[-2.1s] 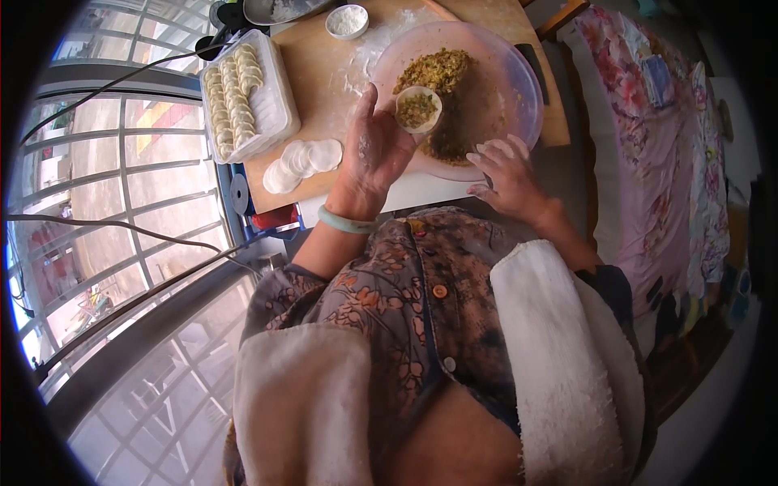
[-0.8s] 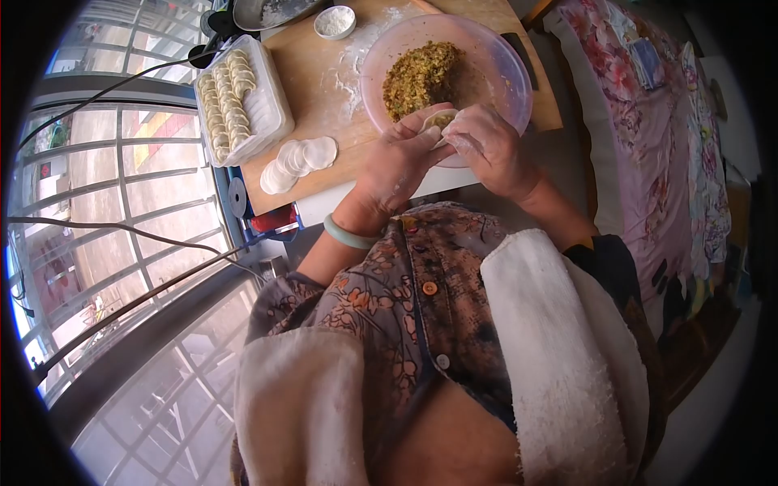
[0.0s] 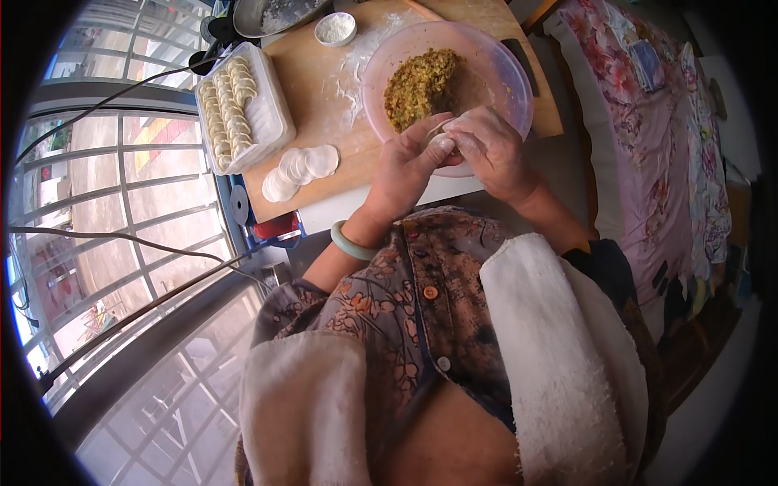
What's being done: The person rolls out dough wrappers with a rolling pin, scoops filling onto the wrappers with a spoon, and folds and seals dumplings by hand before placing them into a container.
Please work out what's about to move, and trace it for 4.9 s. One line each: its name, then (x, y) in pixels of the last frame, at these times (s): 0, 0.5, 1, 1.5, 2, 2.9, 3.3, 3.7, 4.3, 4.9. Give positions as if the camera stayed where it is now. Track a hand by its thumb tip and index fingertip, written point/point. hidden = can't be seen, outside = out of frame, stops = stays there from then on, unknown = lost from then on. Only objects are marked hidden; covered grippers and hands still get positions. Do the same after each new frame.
white dumpling wrapper with filling: (442, 139) (440, 134) (438, 138) (407, 135) (397, 162) (427, 164) (442, 170) (451, 169) (446, 167) (448, 162)
left hand: (448, 140)/(453, 118) (443, 135)/(452, 121) (449, 147)/(449, 122) (405, 143)/(410, 119) (398, 173)/(406, 146) (437, 175)/(437, 146) (453, 183)/(446, 143) (459, 180)/(449, 130) (454, 176)/(445, 123) (459, 174)/(462, 161)
right hand: (456, 136)/(455, 126) (453, 124)/(457, 114) (448, 124)/(455, 123) (434, 134)/(425, 114) (428, 158)/(424, 148) (454, 154)/(449, 145) (463, 158)/(457, 153) (459, 168)/(452, 159) (453, 166)/(449, 156) (452, 161)/(447, 150)

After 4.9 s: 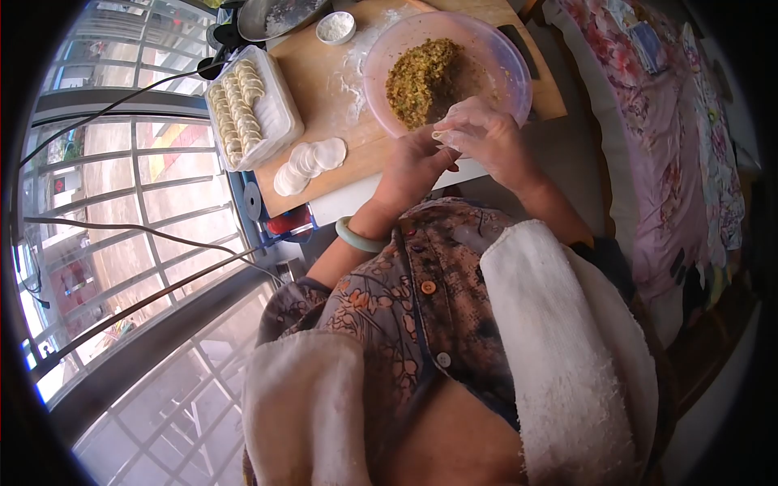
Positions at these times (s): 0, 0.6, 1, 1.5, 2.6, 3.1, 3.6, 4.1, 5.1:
white dumpling wrapper with filling: (445, 139) (454, 133) (452, 131) (461, 149) (443, 128) (438, 121) (436, 122) (430, 122) (425, 118)
left hand: (458, 151)/(461, 138) (460, 151)/(465, 138) (464, 146)/(468, 135) (460, 159)/(468, 153) (441, 130)/(450, 122) (433, 120)/(441, 110) (430, 124)/(440, 112) (425, 125)/(435, 114) (415, 115)/(429, 111)
right hand: (448, 136)/(443, 127) (449, 136)/(442, 126) (451, 133)/(443, 124) (455, 112)/(460, 139) (443, 111)/(450, 122) (444, 103)/(450, 116) (444, 106)/(449, 120) (445, 114)/(445, 129) (444, 119)/(450, 136)

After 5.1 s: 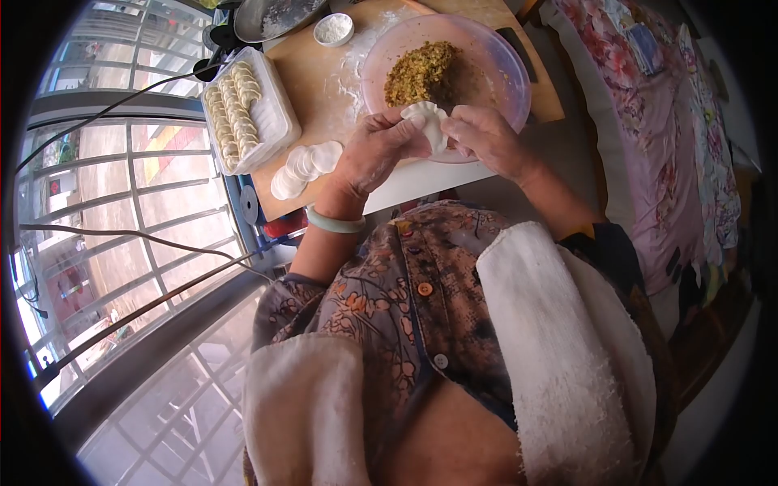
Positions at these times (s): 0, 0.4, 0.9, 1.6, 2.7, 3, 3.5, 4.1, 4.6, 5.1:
white dumpling wrapper with filling: (427, 124) (428, 122) (424, 113) (416, 105) (253, 111) (249, 106) (255, 105) stops
white dumpling wrapper: (327, 157) (327, 157) (327, 157) (327, 157) (327, 157) (327, 157) (324, 159) (326, 163) (316, 180) (348, 132)
left hand: (417, 120)/(430, 117) (416, 118)/(429, 114) (410, 111)/(425, 106) (410, 112)/(405, 92) (274, 208)/(251, 200) (277, 214)/(257, 206) (288, 199)/(286, 190) (298, 200)/(303, 192) (280, 179)/(311, 161) (331, 123)/(344, 117)
right hand: (446, 125)/(451, 142) (447, 127)/(450, 143) (444, 128)/(442, 143) (409, 114)/(401, 77) (251, 110)/(249, 107) (249, 105)/(245, 101) (316, 162)/(312, 147) (315, 155)/(317, 151) (321, 191)/(320, 188) (483, 154)/(482, 139)

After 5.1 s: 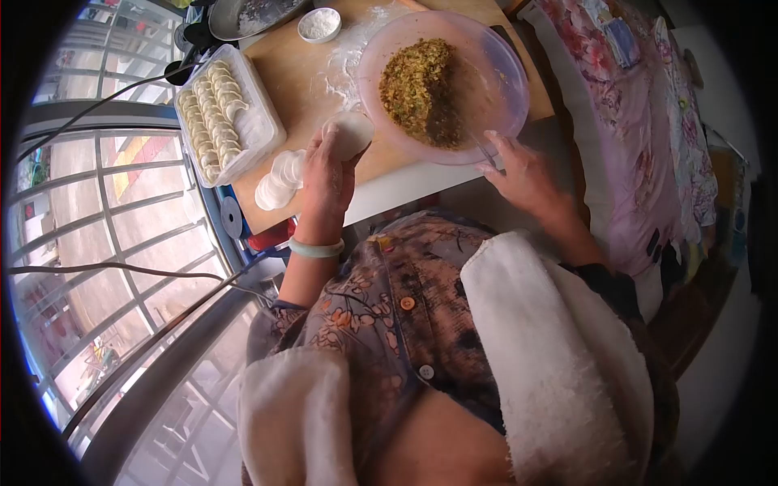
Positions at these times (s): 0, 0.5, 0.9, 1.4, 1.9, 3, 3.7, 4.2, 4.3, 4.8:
white dumpling wrapper: (348, 135) (388, 127) (389, 127) (379, 132) (384, 128) (421, 109) (399, 111) (416, 112) (427, 110) (437, 102)
metal spoon: (479, 146) (476, 93) (487, 109) (494, 138) (487, 133) (498, 109) (485, 138) (498, 118) (501, 114) (466, 132)
left hand: (333, 126)/(344, 118) (391, 117)/(386, 114) (386, 112)/(392, 106) (377, 116)/(381, 110) (378, 113)/(387, 106) (384, 87)/(425, 88) (369, 95)/(400, 88) (388, 92)/(416, 85) (397, 88)/(430, 84) (402, 78)/(446, 82)
right hand: (492, 156)/(491, 141) (478, 92)/(475, 89) (502, 109)/(497, 105) (514, 132)/(504, 134) (522, 123)/(511, 123) (524, 114)/(518, 105) (512, 134)/(501, 133) (544, 115)/(529, 111) (543, 120)/(529, 111) (495, 165)/(492, 146)

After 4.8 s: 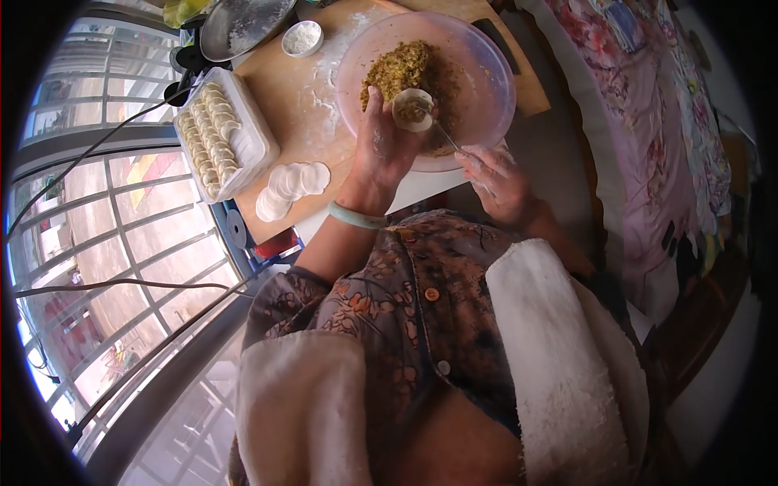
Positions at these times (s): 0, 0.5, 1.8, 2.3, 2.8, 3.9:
white dumpling wrapper: (413, 109) (412, 115) (406, 116) (408, 120) (410, 126) (411, 127)
metal spoon: (447, 137) (470, 122) (453, 124) (467, 107) (480, 108) (483, 99)
left hand: (371, 90)/(419, 88) (360, 93)/(415, 88) (349, 100)/(408, 94) (353, 99)/(408, 95) (361, 100)/(411, 96) (362, 100)/(420, 103)
right hand: (471, 173)/(463, 154) (518, 117)/(499, 112) (487, 120)/(470, 121) (508, 100)/(493, 98) (526, 94)/(508, 95) (523, 83)/(507, 83)

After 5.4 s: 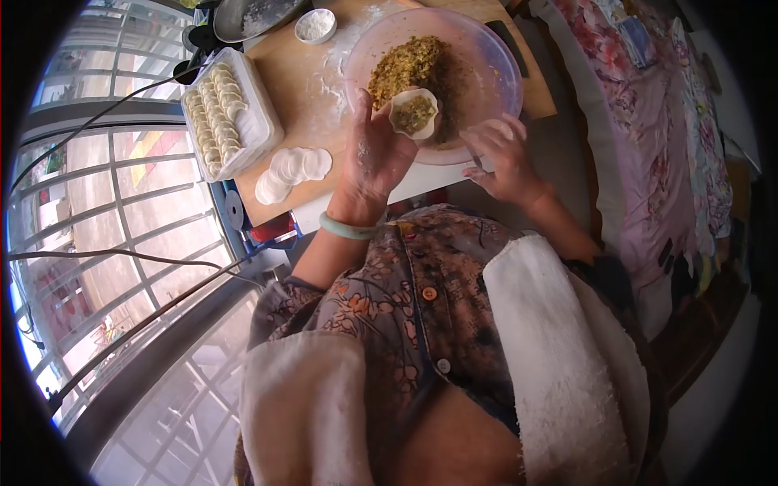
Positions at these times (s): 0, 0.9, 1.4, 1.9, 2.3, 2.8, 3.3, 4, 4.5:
white dumpling wrapper: (413, 113) (446, 131) (439, 137) (435, 142) (426, 132) (427, 130) (429, 129) (434, 135) (439, 136)
left hand: (359, 89)/(418, 90) (460, 140)/(459, 112) (447, 136)/(450, 122) (451, 151)/(448, 126) (431, 139)/(435, 118) (435, 137)/(437, 118) (436, 135)/(436, 112) (444, 143)/(442, 119) (451, 147)/(448, 121)
right hand: (472, 158)/(467, 138) (467, 131)/(471, 123) (460, 130)/(464, 116) (458, 131)/(456, 116) (457, 137)/(449, 121) (459, 129)/(455, 128) (458, 132)/(455, 116) (459, 134)/(451, 122) (468, 129)/(461, 124)

